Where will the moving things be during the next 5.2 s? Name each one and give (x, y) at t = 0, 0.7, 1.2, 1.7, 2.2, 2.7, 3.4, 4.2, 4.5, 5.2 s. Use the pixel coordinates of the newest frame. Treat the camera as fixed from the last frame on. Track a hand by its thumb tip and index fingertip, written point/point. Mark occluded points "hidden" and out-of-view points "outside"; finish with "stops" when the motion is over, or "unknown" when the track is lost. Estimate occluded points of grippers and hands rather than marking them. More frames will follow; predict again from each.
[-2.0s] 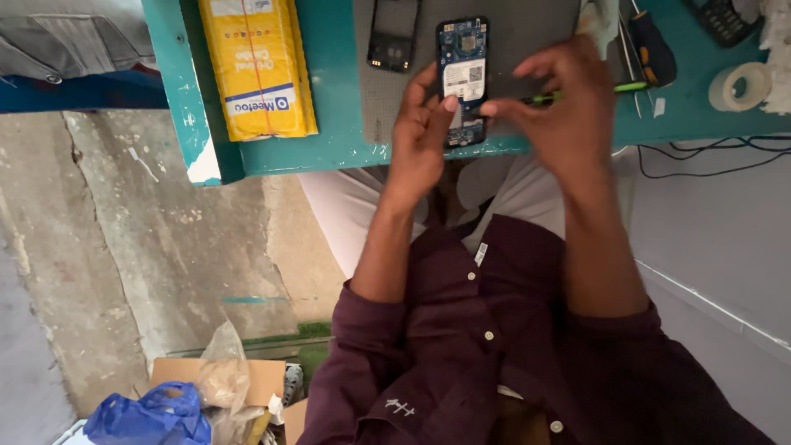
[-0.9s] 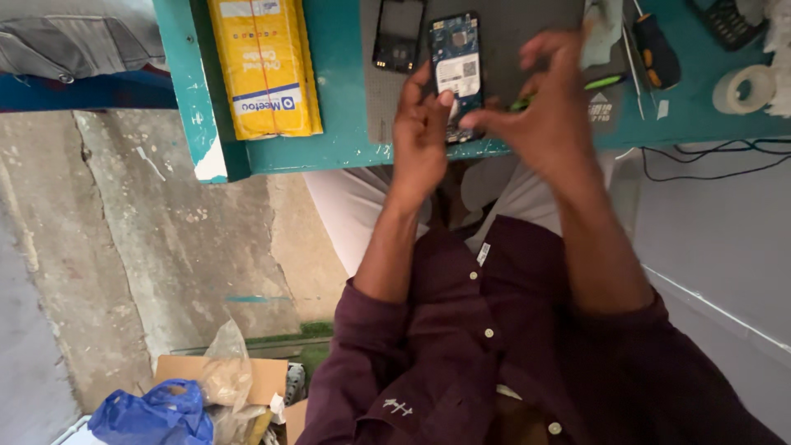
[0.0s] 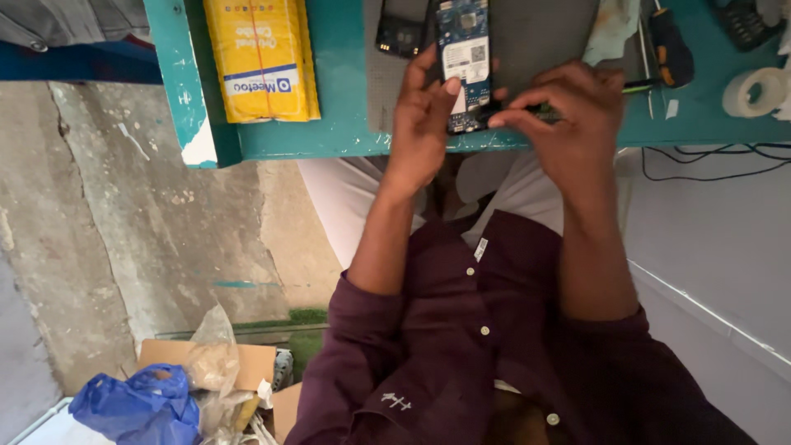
blue phone circuit board with white keypad film: (465, 63) (470, 66) (461, 60) (469, 61) (456, 59) (459, 61) (466, 63) (462, 64) (461, 66) (444, 65)
black phone front casing with keypad: (465, 64) (470, 67) (461, 61) (469, 62) (456, 60) (459, 63) (466, 64) (462, 65) (461, 67) (444, 66)
green and black toothbrush: (566, 103) (568, 103) (588, 112) (567, 101) (553, 93) (551, 93) (555, 101) (583, 65) (581, 74) (585, 76)
left hand: (454, 81)/(449, 43) (458, 83)/(448, 42) (450, 75)/(440, 35) (458, 80)/(445, 36) (453, 81)/(435, 42) (454, 81)/(432, 43) (461, 87)/(445, 47) (454, 87)/(444, 49) (448, 82)/(445, 49) (421, 71)/(432, 41)
right hand: (483, 128)/(514, 108) (496, 116)/(522, 105) (523, 116)/(549, 107) (495, 119)/(519, 103) (476, 120)/(501, 102) (470, 120)/(493, 110) (474, 126)/(497, 113) (545, 59)/(548, 44) (543, 62)/(538, 43) (559, 48)/(561, 27)

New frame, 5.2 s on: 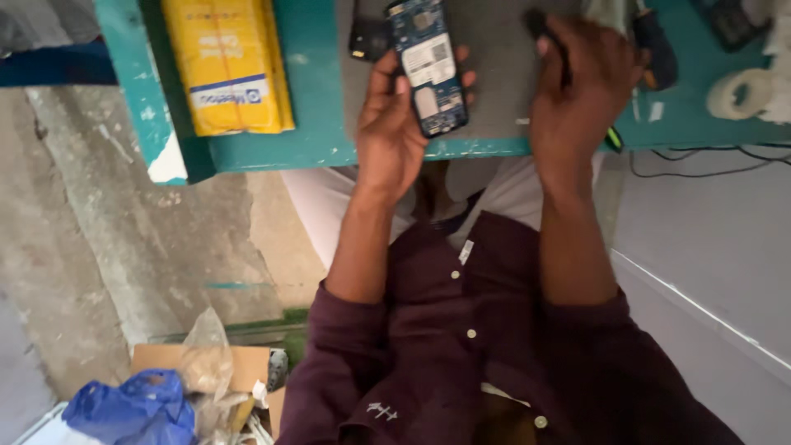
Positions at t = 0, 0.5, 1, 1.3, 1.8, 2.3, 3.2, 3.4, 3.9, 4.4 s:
blue phone circuit board with white keypad film: (428, 67) (425, 58) (420, 61) (418, 63) (414, 65) (415, 69) (412, 77) (402, 75) (405, 79) (410, 77)
black phone front casing with keypad: (428, 68) (425, 60) (420, 63) (418, 64) (415, 67) (415, 70) (412, 78) (402, 76) (405, 82) (409, 80)
metal tweezers: (641, 58) (641, 58) (641, 58) (692, 12) (637, 155) (527, 186) (522, 176) (508, 184) (497, 184) (519, 183)
left hand: (403, 74)/(414, 41) (402, 77)/(410, 36) (399, 82)/(403, 37) (401, 86)/(402, 36) (409, 93)/(419, 43) (409, 98)/(422, 47) (417, 112)/(411, 50) (410, 113)/(400, 46) (407, 111)/(396, 45) (418, 102)/(403, 41)
right hand: (550, 46)/(552, 24) (614, 63)/(626, 43) (667, 76)/(662, 43) (717, 78)/(716, 42) (637, 168)/(637, 113) (499, 160)/(542, 165) (479, 143)/(498, 134) (466, 149)/(480, 137) (465, 153)/(475, 145) (495, 161)/(502, 148)

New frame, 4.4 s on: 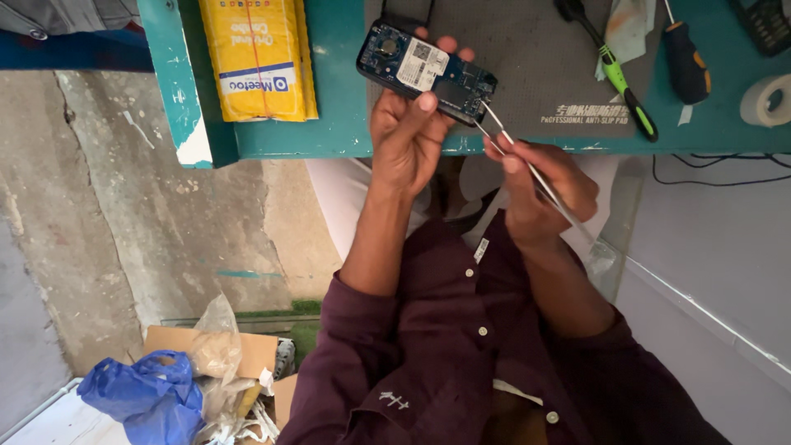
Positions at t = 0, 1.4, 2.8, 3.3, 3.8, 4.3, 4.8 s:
blue phone circuit board with white keypad film: (426, 72) (439, 72) (509, 20) (542, 13) (541, 17) (534, 26) (522, 35)
black phone front casing with keypad: (425, 74) (439, 78) (453, 77) (400, 62) (219, 30) (227, 39) (227, 44)
metal tweezers: (536, 176) (490, 34) stops
left hand: (433, 96)/(420, 36) (454, 99)/(438, 37) (456, 106)/(459, 60) (372, 78)/(402, 34) (200, 37)/(229, 34) (207, 31)/(170, 1) (479, 103)/(481, 56)
right hand: (508, 157)/(515, 144) (488, 128)/(493, 111) (561, 67)/(568, 49) (576, 75)/(577, 57) (571, 83)/(575, 63) (566, 88)/(572, 70) (556, 95)/(559, 78)

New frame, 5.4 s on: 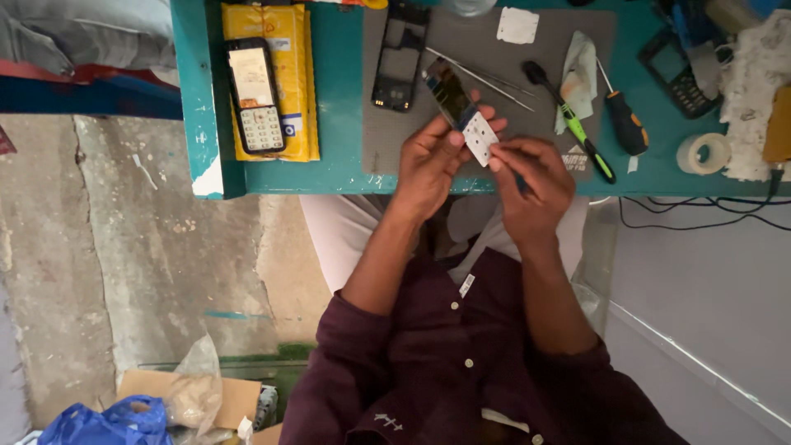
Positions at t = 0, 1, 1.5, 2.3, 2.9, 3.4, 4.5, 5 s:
blue phone circuit board with white keypad film: (461, 111) (476, 116) (479, 121) (480, 121) (481, 119) (481, 116) (487, 124) (484, 124)
left hand: (459, 133)/(473, 95) (478, 139)/(483, 108) (481, 141)/(487, 112) (481, 142)/(488, 113) (483, 141)/(489, 111) (482, 137)/(489, 109) (487, 147)/(495, 118) (486, 148)/(495, 119)
right hand: (492, 156)/(499, 143) (492, 175)/(496, 161) (495, 174)/(499, 165) (497, 173)/(502, 167) (495, 179)/(500, 168) (496, 174)/(499, 163) (493, 174)/(506, 170) (492, 176)/(505, 171)

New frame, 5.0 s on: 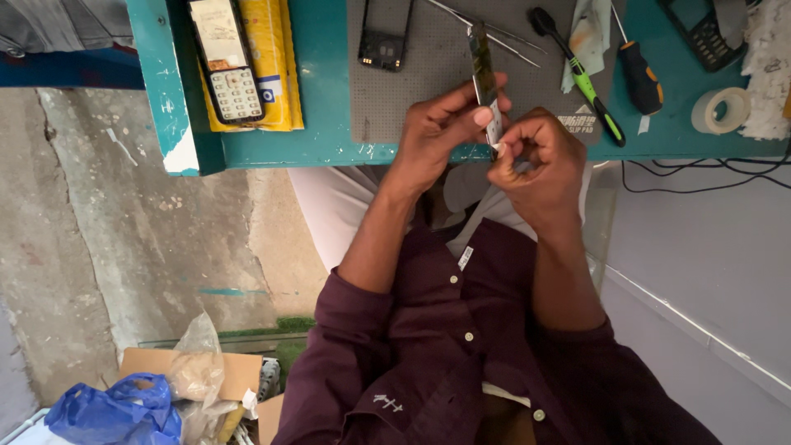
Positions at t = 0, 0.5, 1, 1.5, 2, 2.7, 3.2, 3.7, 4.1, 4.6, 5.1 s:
blue phone circuit board with white keypad film: (486, 85) (484, 85) (478, 80) (470, 85) (458, 83) (440, 78) (424, 72) (442, 72) stops
metal tweezers: (489, 32) (489, 32) (489, 32) (489, 32) (489, 32) (489, 32) (514, 27) (559, 164) (526, 197) (509, 202) (508, 197)
left hand: (487, 114)/(498, 80) (487, 114)/(496, 76) (476, 107)/(492, 75) (458, 112)/(491, 80) (442, 107)/(480, 76) (424, 102)/(461, 70) (392, 84)/(441, 64) (419, 81)/(453, 83) (419, 78)/(454, 84) stops
right hand: (494, 145)/(509, 139) (496, 148)/(507, 137) (491, 152)/(497, 133) (476, 149)/(490, 141) (505, 146)/(520, 132) (505, 120)/(513, 107) (515, 79)/(526, 71) (526, 157)/(536, 144) (489, 171)/(508, 164) (482, 170)/(504, 167) (483, 167)/(503, 162)

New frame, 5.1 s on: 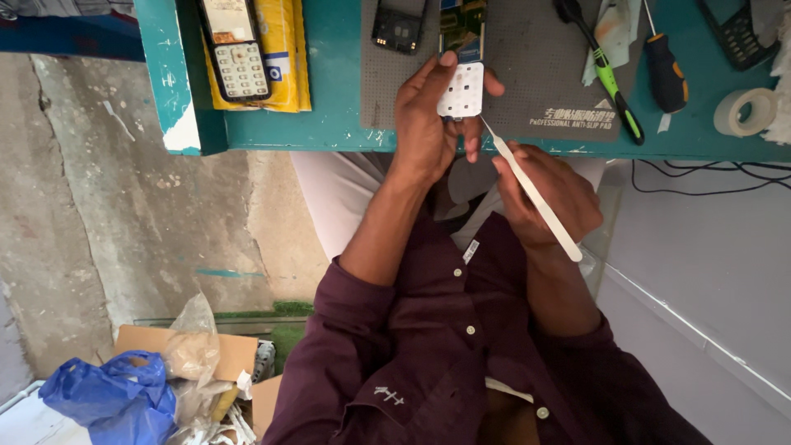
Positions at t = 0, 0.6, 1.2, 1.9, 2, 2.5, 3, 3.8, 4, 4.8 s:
blue phone circuit board with white keypad film: (461, 47) (465, 51) (472, 56) (473, 45) (475, 45) (482, 43) (479, 37) (490, 50) (485, 51) (476, 47)
metal tweezers: (533, 190) (534, 197) (524, 186) (579, 45) stops
left hand: (441, 57)/(476, 69) (446, 60)/(478, 68) (451, 65)/(481, 72) (449, 67)/(491, 71) (453, 68)/(495, 73) (470, 79)/(505, 75) (476, 80)/(502, 65) (488, 79)/(507, 89) (482, 79)/(511, 90) (473, 78)/(506, 88)
right hand: (498, 157)/(520, 153) (501, 163)/(523, 161) (495, 158)/(515, 152) (544, 75)/(577, 46) (507, 109)/(530, 73) (496, 109)/(495, 95) (490, 106)/(498, 96) (493, 115)/(517, 100) (495, 109)/(511, 96) (494, 107)/(504, 103)

